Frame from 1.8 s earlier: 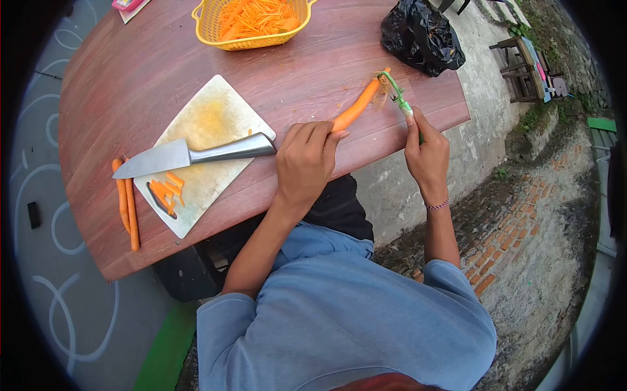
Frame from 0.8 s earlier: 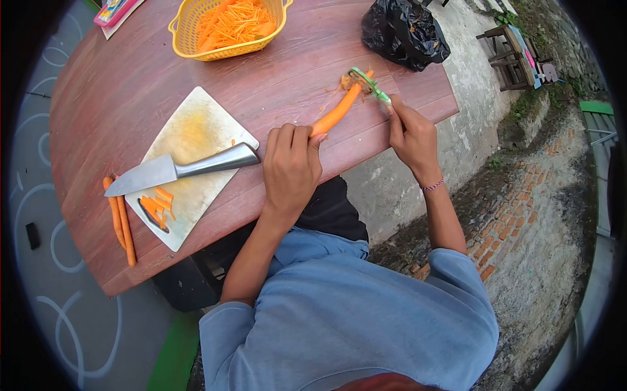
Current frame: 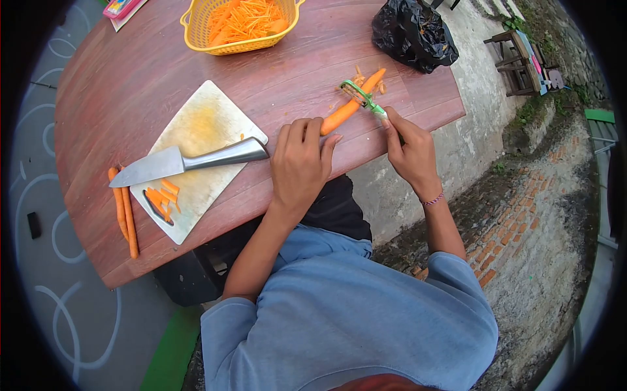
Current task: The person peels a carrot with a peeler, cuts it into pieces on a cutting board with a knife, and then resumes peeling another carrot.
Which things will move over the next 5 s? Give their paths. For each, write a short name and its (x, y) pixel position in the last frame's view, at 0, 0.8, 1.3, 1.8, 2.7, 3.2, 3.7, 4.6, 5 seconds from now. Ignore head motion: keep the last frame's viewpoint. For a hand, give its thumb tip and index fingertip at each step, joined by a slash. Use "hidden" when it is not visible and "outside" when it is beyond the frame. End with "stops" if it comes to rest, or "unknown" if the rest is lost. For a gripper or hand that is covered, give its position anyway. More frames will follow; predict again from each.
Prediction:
green and white vegetable peeler: (373, 107) (393, 95) (352, 131) (399, 93) (383, 100) (411, 81) (369, 108) (394, 94) (398, 88)
right hand: (385, 123)/(385, 107) (401, 112)/(400, 99) (375, 143)/(371, 127) (406, 107)/(406, 95) (396, 115)/(396, 101) (416, 95)/(416, 87) (384, 125)/(383, 111) (398, 113)/(399, 99) (404, 104)/(407, 91)

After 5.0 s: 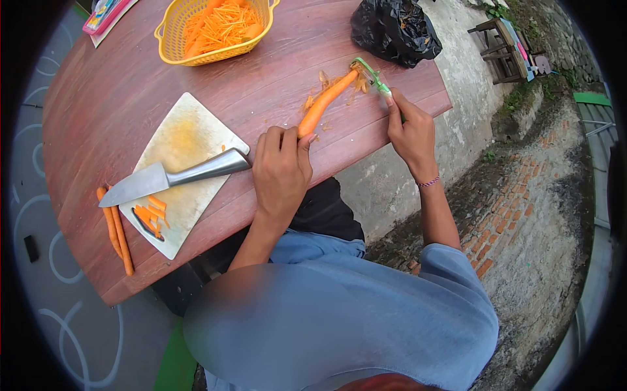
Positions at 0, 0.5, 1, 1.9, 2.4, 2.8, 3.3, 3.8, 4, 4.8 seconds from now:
green and white vegetable peeler: (380, 86) (352, 111) (380, 88) (353, 109) (359, 102) (356, 105) (349, 114) (339, 122) (334, 124) (355, 104)
right hand: (387, 102)/(390, 88) (370, 124)/(366, 113) (388, 101)/(384, 93) (364, 127)/(361, 112) (373, 118)/(373, 103) (369, 120)/(369, 107) (362, 129)/(361, 116) (358, 135)/(354, 120) (351, 139)/(348, 124) (370, 121)/(368, 106)

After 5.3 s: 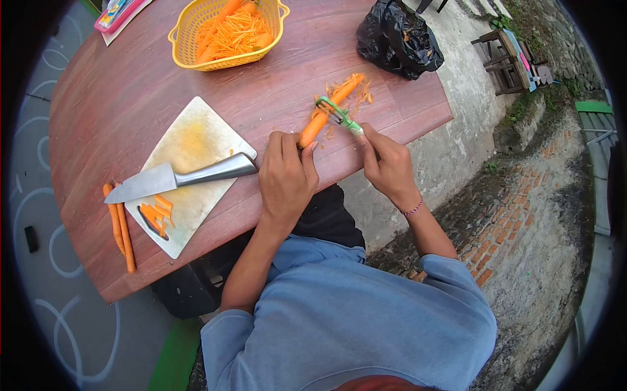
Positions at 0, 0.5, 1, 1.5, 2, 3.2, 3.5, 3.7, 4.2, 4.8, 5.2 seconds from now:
long tapered orange carrot: (327, 109) (330, 110) (332, 109) (332, 111) (330, 112) (332, 115) (333, 115) (333, 114) (340, 110) (295, 121) (304, 104)
green and white vegetable peeler: (350, 123) (374, 105) (361, 114) (389, 100) (368, 112) (377, 109) (362, 118) (399, 100) (360, 82) (382, 62) (342, 77)
left hand: (309, 147)/(298, 140) (309, 146)/(300, 139) (309, 149)/(304, 140) (308, 148)/(304, 140) (307, 151)/(306, 142) (305, 151)/(307, 141) (307, 151)/(309, 141) (307, 152)/(309, 142) (307, 157)/(320, 138) (279, 159)/(274, 150) (275, 141)/(263, 125)
right hand: (362, 139)/(361, 125) (385, 121)/(385, 108) (373, 130)/(371, 119) (395, 113)/(395, 104) (381, 127)/(379, 115) (388, 123)/(387, 113) (375, 131)/(372, 119) (407, 111)/(405, 103) (354, 99)/(353, 97) (377, 78)/(379, 71) (339, 107)/(335, 93)

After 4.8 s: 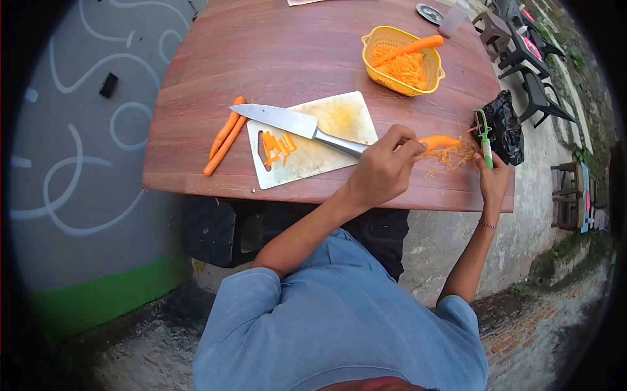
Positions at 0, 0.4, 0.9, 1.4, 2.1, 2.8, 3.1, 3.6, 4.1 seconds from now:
long tapered orange carrot: (440, 141) (439, 139) (433, 130) (439, 121) (443, 111) (451, 130) (451, 128) (450, 122) (456, 132)
green and white vegetable peeler: (485, 143) (462, 137) (483, 136) (480, 139) (482, 132) (453, 116) (474, 125) (476, 129) (483, 128)
left hand: (415, 159)/(421, 150) (418, 147)/(419, 133) (408, 133)/(404, 117) (411, 121)/(401, 109) (420, 83)/(415, 83) (443, 96)/(434, 98) (436, 86)/(430, 91) (431, 81)/(423, 85) (460, 90)/(449, 99)
right hand: (478, 153)/(480, 148) (453, 154)/(452, 145) (469, 153)/(464, 152) (479, 150)/(479, 147) (478, 145)/(479, 143) (447, 126)/(448, 119) (462, 139)/(460, 138) (468, 140)/(465, 136) (468, 140)/(469, 130)

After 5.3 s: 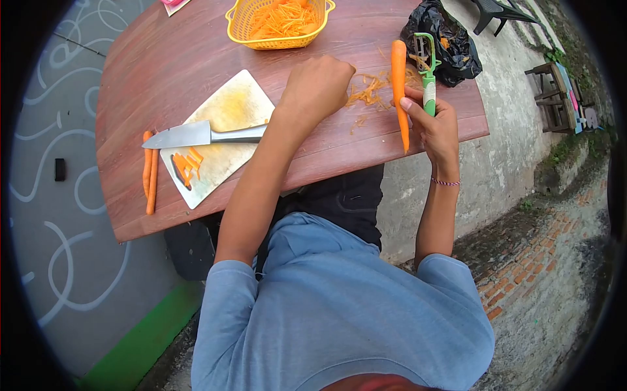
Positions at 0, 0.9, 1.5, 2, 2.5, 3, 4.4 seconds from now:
long tapered orange carrot: (400, 96) (388, 101) (344, 116) (345, 112) (346, 111) (344, 111) (345, 117)
green and white vegetable peeler: (428, 77) (420, 84) (386, 108) (401, 102) (382, 108) (400, 101) (390, 109)
left hand: (343, 82)/(344, 73) (387, 89)/(374, 91) (354, 110)/(344, 120) (352, 109)/(341, 121) (351, 107)/(342, 120) (346, 103)/(341, 126) (353, 117)/(340, 115)
right hand: (400, 101)/(400, 90) (388, 105)/(387, 93) (395, 123)/(395, 113) (408, 118)/(411, 108) (396, 122)/(397, 111) (405, 119)/(406, 108) (400, 123)/(401, 112)

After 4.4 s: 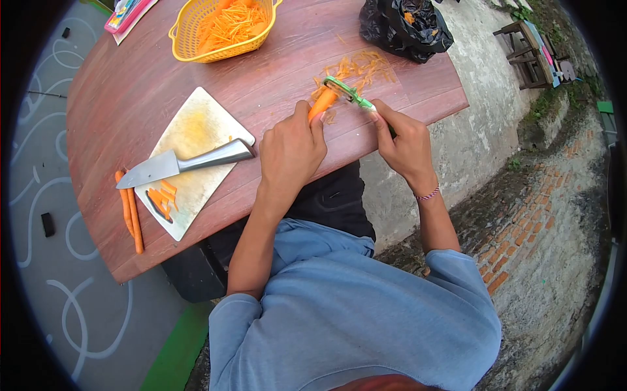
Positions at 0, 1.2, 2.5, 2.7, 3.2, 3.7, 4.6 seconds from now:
long tapered orange carrot: (312, 117) (316, 126) (315, 119) (313, 123) (321, 123) stops
green and white vegetable peeler: (360, 101) (362, 106) (368, 95) (359, 100) (370, 93) (362, 107) (375, 97)
left hand: (320, 116)/(306, 117) (330, 125)/(315, 117) (322, 121)/(308, 121) (322, 123)/(307, 123) (329, 128)/(312, 125) (327, 132)/(314, 129) (324, 134)/(307, 128)
right hand: (373, 114)/(371, 101) (376, 120)/(373, 108) (379, 108)/(378, 97) (372, 113)/(372, 101) (383, 108)/(382, 95) (377, 121)/(374, 106) (388, 111)/(387, 100)

